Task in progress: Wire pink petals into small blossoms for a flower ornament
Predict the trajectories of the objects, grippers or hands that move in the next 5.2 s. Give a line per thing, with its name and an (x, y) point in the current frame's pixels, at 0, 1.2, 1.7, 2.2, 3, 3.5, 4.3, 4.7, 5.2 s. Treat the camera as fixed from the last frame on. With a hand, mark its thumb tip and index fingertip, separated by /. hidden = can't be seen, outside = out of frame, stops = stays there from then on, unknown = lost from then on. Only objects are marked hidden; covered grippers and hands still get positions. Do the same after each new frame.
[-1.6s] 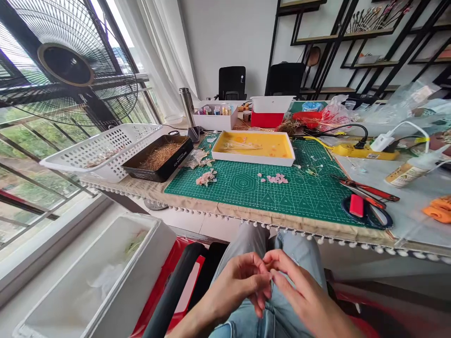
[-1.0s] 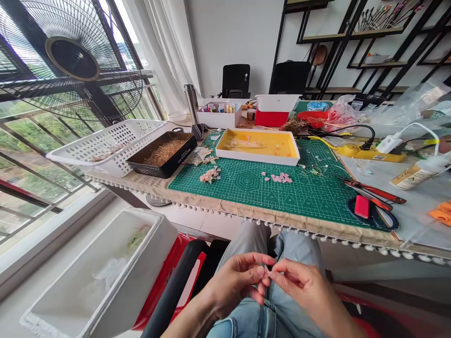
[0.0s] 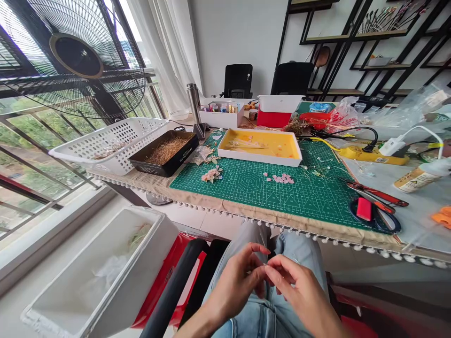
small pink blossom on thin wire: (265, 267) (246, 263) (272, 276) (273, 273) (256, 269) (255, 262) (268, 274) (278, 298) (274, 296)
left hand: (271, 266)/(269, 256) (250, 257)/(252, 254) (273, 272)/(271, 277) (274, 274)/(269, 280) (259, 264)/(254, 272) (256, 259)/(251, 269) (262, 275)/(266, 283) (278, 296)/(279, 306) (280, 290)/(273, 297)

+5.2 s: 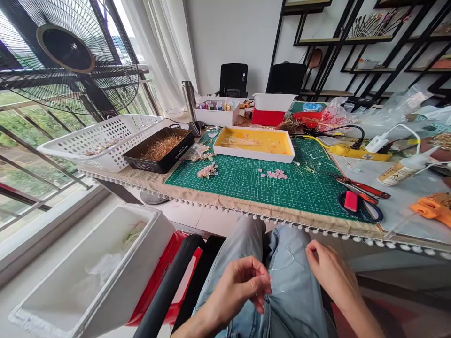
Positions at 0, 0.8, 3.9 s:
small pink blossom on thin wire: (268, 281) (273, 259) (220, 196)
left hand: (274, 275)/(267, 282) (277, 254)/(275, 257) (214, 184)/(219, 193)
right hand: (305, 247)/(308, 251) (274, 259)/(275, 273) (224, 195)/(224, 203)

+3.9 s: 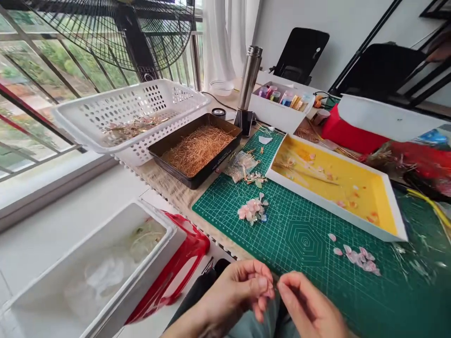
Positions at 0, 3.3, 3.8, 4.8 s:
small pink blossom on thin wire: (272, 289) (329, 336) outside outside
left hand: (273, 276)/(272, 282) (350, 311)/(333, 296) outside outside

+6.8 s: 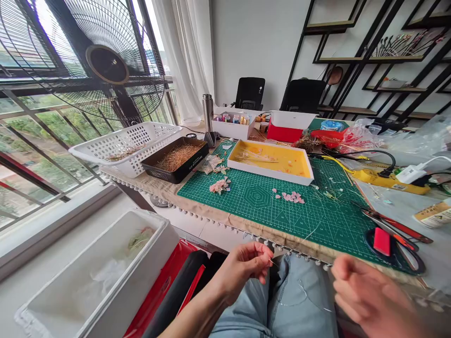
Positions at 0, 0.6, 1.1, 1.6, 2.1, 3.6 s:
small pink blossom on thin wire: (270, 260) (279, 276) (280, 290) (282, 291) (283, 295) (284, 290)
left hand: (275, 258)/(273, 262) (284, 272)/(281, 275) (284, 287)/(285, 283) (284, 291)/(286, 283) (283, 294)/(286, 288) (281, 286)/(287, 282)
right hand: (326, 270)/(315, 279) (290, 285)/(294, 308) (286, 301)/(312, 326) (287, 301)/(308, 323) (289, 304)/(306, 321) (295, 278)/(286, 264)

